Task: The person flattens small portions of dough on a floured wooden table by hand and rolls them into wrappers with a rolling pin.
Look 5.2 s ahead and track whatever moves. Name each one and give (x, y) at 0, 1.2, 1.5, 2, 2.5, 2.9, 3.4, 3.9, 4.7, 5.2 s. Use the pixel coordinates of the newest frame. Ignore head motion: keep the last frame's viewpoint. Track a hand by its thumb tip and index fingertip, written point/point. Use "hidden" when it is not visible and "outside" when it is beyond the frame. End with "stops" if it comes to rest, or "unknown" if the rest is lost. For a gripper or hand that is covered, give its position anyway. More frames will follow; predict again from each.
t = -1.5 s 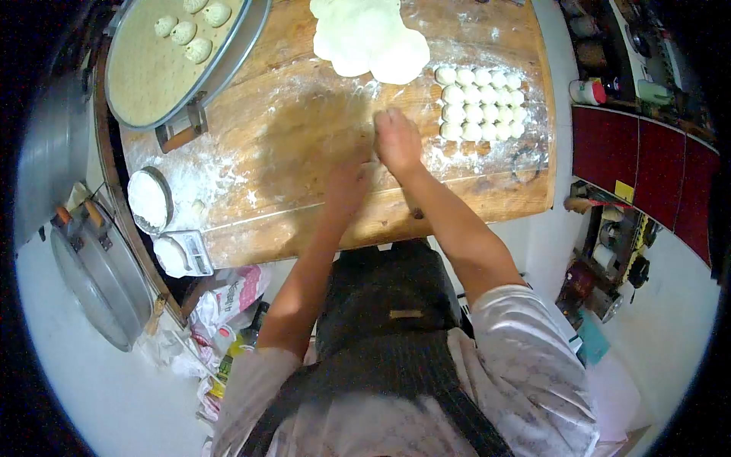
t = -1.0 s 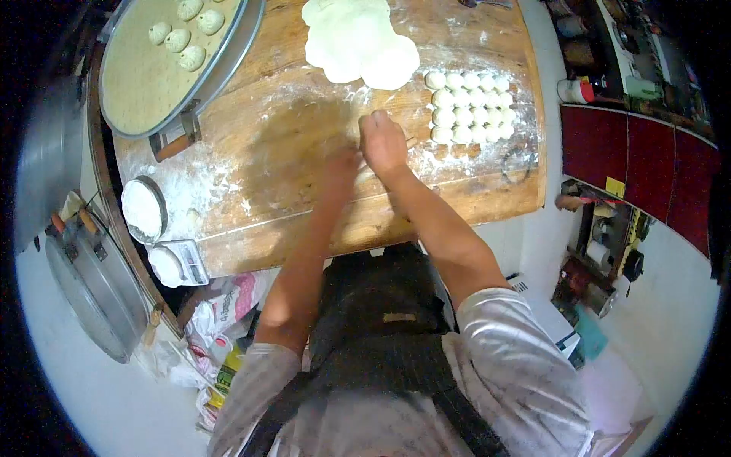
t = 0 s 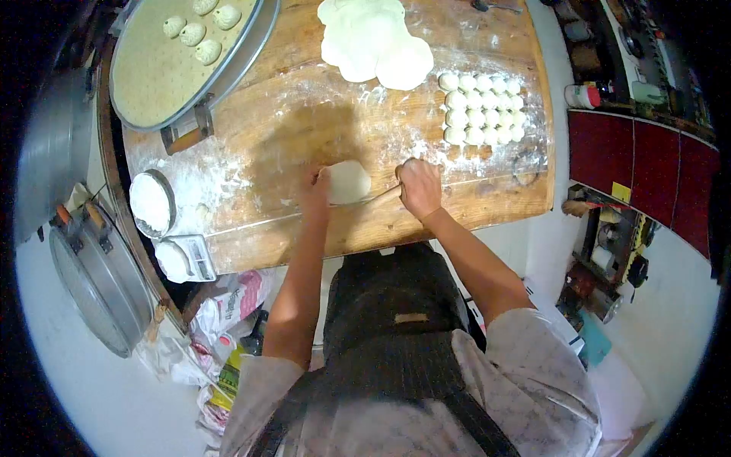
wooden rolling pin: (394, 190) (410, 207) (407, 200) (403, 189) (399, 177) (398, 181) (394, 166) (377, 180) hidden hidden
dough piece: (449, 81) (402, 137) (396, 148) (386, 165) (378, 180) (380, 177) (374, 182) (360, 183) (340, 186) (430, 18)
dough piece: (455, 136) (455, 136) (455, 136) (455, 136) (455, 136) (455, 136) (455, 136) (455, 136) (455, 136) (436, 148)
left hand: (328, 172)/(327, 166) (413, 145)/(410, 127) (399, 154)/(401, 122) (402, 183)/(397, 175) (373, 181)/(374, 179) (376, 181)/(372, 174) (368, 170)/(365, 165) (349, 169)/(346, 162) (329, 188)/(326, 174) (461, 153)/(455, 138)
right hand: (403, 178)/(400, 170) (412, 193)/(411, 188) (416, 192)/(415, 182) (415, 171)/(412, 160) (398, 153)/(395, 147) (399, 156)/(397, 151) (383, 137)/(381, 134) (380, 150)/(378, 149) (365, 147)/(363, 147) (393, 184)/(392, 174)

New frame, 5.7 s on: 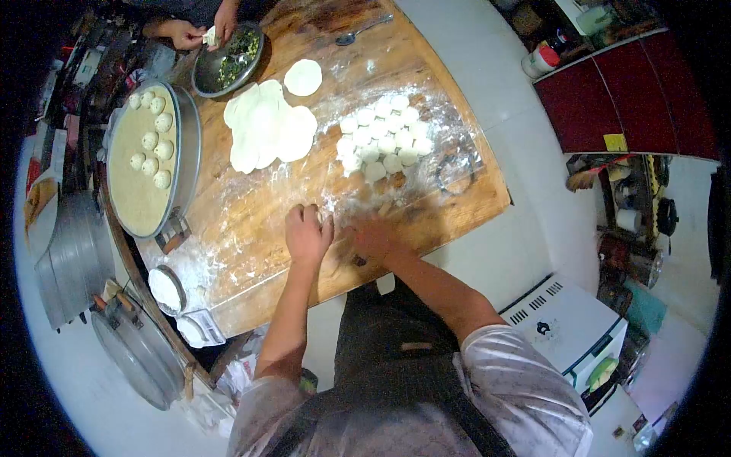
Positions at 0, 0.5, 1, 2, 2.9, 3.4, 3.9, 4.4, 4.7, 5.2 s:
wooden rolling pin: hidden hidden hidden (341, 249) (344, 233) (326, 219) (318, 224) (332, 243) (320, 223) hidden
dough piece: (324, 217) (322, 206) (334, 234) hidden (331, 231) (319, 230) (323, 224) (307, 238) (306, 224) (308, 72)
left hand: (328, 221)/(314, 201) (321, 196)/(314, 180) (325, 225)/(324, 217) (204, 256)/(202, 253) (315, 229)/(316, 226) (308, 228)/(305, 222) (305, 219)/(305, 214) (288, 231)/(283, 224) (294, 230)/(291, 218) (356, 174)/(351, 160)
right hand: (348, 233)/(350, 223) (357, 232)/(354, 219) (346, 217)/(342, 210) (345, 225)/(342, 220) (339, 213)/(335, 209) (316, 196)/(311, 190) (311, 194)/(309, 192) (331, 219)/(326, 213) (320, 196)/(317, 187) (334, 218)/(338, 207)

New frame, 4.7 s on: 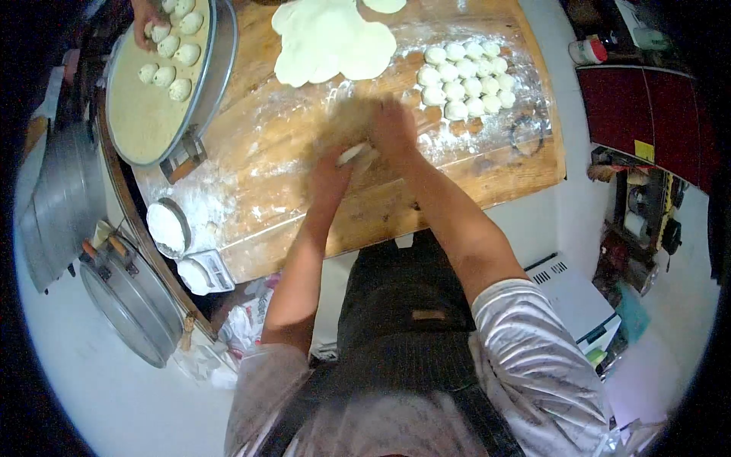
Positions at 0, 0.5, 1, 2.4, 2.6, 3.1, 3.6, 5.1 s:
wooden rolling pin: (375, 157) hidden hidden hidden hidden (384, 142) (370, 168) hidden
dough piece: (354, 155) outside outside outside outside outside outside hidden
dough piece: (433, 95) (434, 96) hidden (371, 171) (372, 168) (372, 161) (349, 165) outside
dough piece: (428, 77) (428, 77) (428, 77) (428, 77) (428, 77) (428, 77) (428, 77) (389, 106)
left hand: (346, 160)/(343, 146) (440, 109)/(435, 92) (389, 151)/(373, 130) (360, 166)/(360, 155) (361, 159)/(360, 146) (360, 155)/(357, 142) (331, 161)/(331, 153) (399, 111)/(392, 95)
right hand: (379, 126)/(378, 115) (396, 153)/(400, 141) (407, 172)/(405, 158) (399, 153)/(396, 148) (384, 130)/(382, 129) (366, 122)/(363, 117) (371, 143)/(370, 142) (392, 176)/(391, 167)

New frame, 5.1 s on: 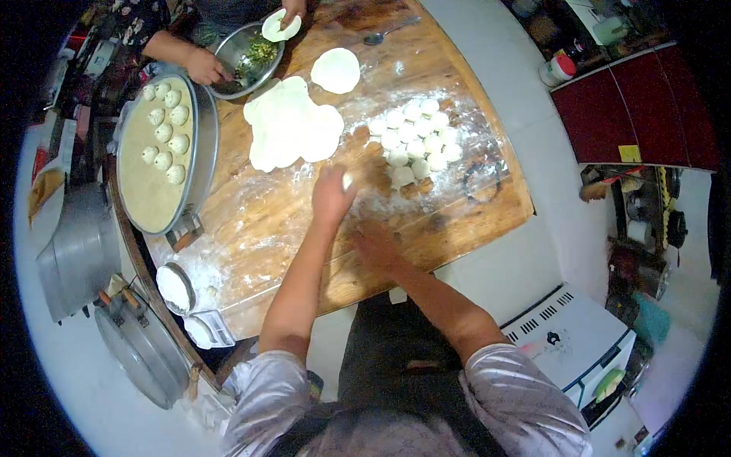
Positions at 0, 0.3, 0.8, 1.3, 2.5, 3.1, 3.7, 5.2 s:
wooden rolling pin: hidden hidden hidden hidden (339, 243) (323, 240) hidden (357, 264)
dough piece: (346, 181) (347, 202) (350, 237) (335, 239) (323, 243) (323, 240) (315, 203) (333, 76)
left hand: (352, 185)/(345, 171) (339, 212)/(321, 188) (344, 232)/(337, 221) (330, 243)/(327, 234) (309, 245)/(310, 239) (300, 237)/(298, 228) (312, 214)/(309, 214) (319, 240)/(288, 226)
right hand: (358, 243)/(357, 235) (358, 242)/(359, 235) (361, 219)/(360, 215) (348, 211)/(343, 205) (336, 223)/(335, 220) (317, 209)/(314, 207) (347, 241)/(346, 231) (360, 244)/(359, 241)

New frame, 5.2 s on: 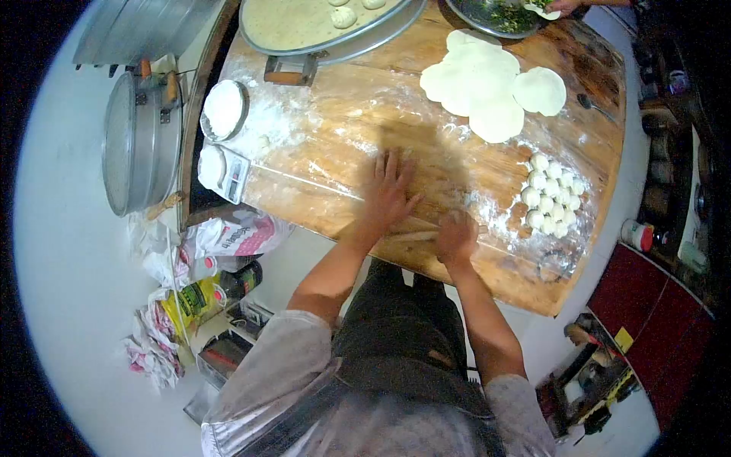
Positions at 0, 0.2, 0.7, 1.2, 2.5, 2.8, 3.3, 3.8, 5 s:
wooden rolling pin: (425, 236) (430, 236) hidden hidden (455, 199) (445, 219) (450, 205) hidden hidden
dough piece: hidden hidden hidden (440, 205) (436, 201) (423, 199) (434, 184) (566, 97) (566, 97)
dough piece: (539, 162) (539, 162) (539, 162) (539, 162) (539, 162) (539, 162) (539, 162) (539, 162) (455, 214)
left hand: (420, 193)/(408, 158) (421, 180)/(413, 147) (452, 217)/(454, 206) (435, 204)/(441, 191) (433, 186)/(436, 177) (414, 189)/(414, 184) (420, 187)/(424, 175) (526, 164)/(536, 147) (458, 207)/(461, 191)
right hand: (443, 224)/(443, 221) (444, 223)/(444, 215) (479, 211)/(479, 203) (476, 190)/(477, 182) (474, 169)/(473, 163) (461, 201)/(462, 196) (465, 179)/(470, 172) (450, 220)/(453, 211) (473, 213)/(479, 206)

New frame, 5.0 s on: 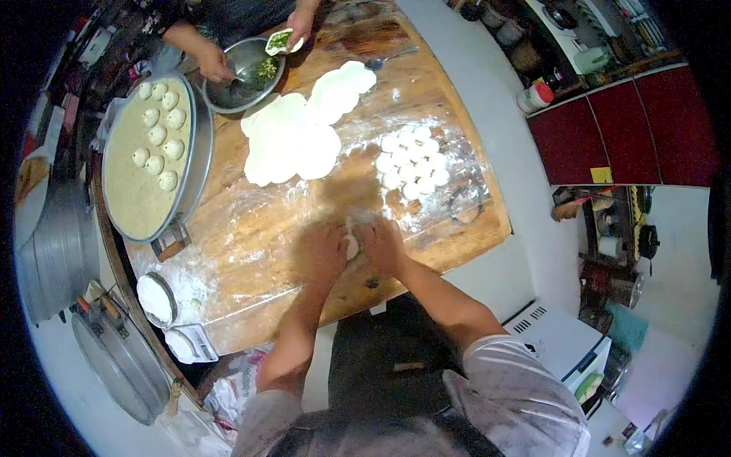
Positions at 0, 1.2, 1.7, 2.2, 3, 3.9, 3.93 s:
wooden rolling pin: hidden (341, 252) (334, 257) (319, 249) hidden (350, 276) (349, 275)
dough piece: (351, 246) (328, 246) (315, 255) (303, 254) hidden hidden hidden
left hand: (345, 241)/(338, 227) (312, 236)/(313, 231) (297, 249)/(300, 245) (292, 260)/(288, 250) (390, 187)/(399, 173) (299, 257)/(278, 242) (299, 254)/(277, 238)
right hand: (360, 234)/(361, 225) (340, 229)/(338, 226) (334, 240)/(334, 238) (318, 219)/(318, 216) (346, 254)/(346, 245) (355, 254)/(354, 247) (354, 254)/(354, 247)

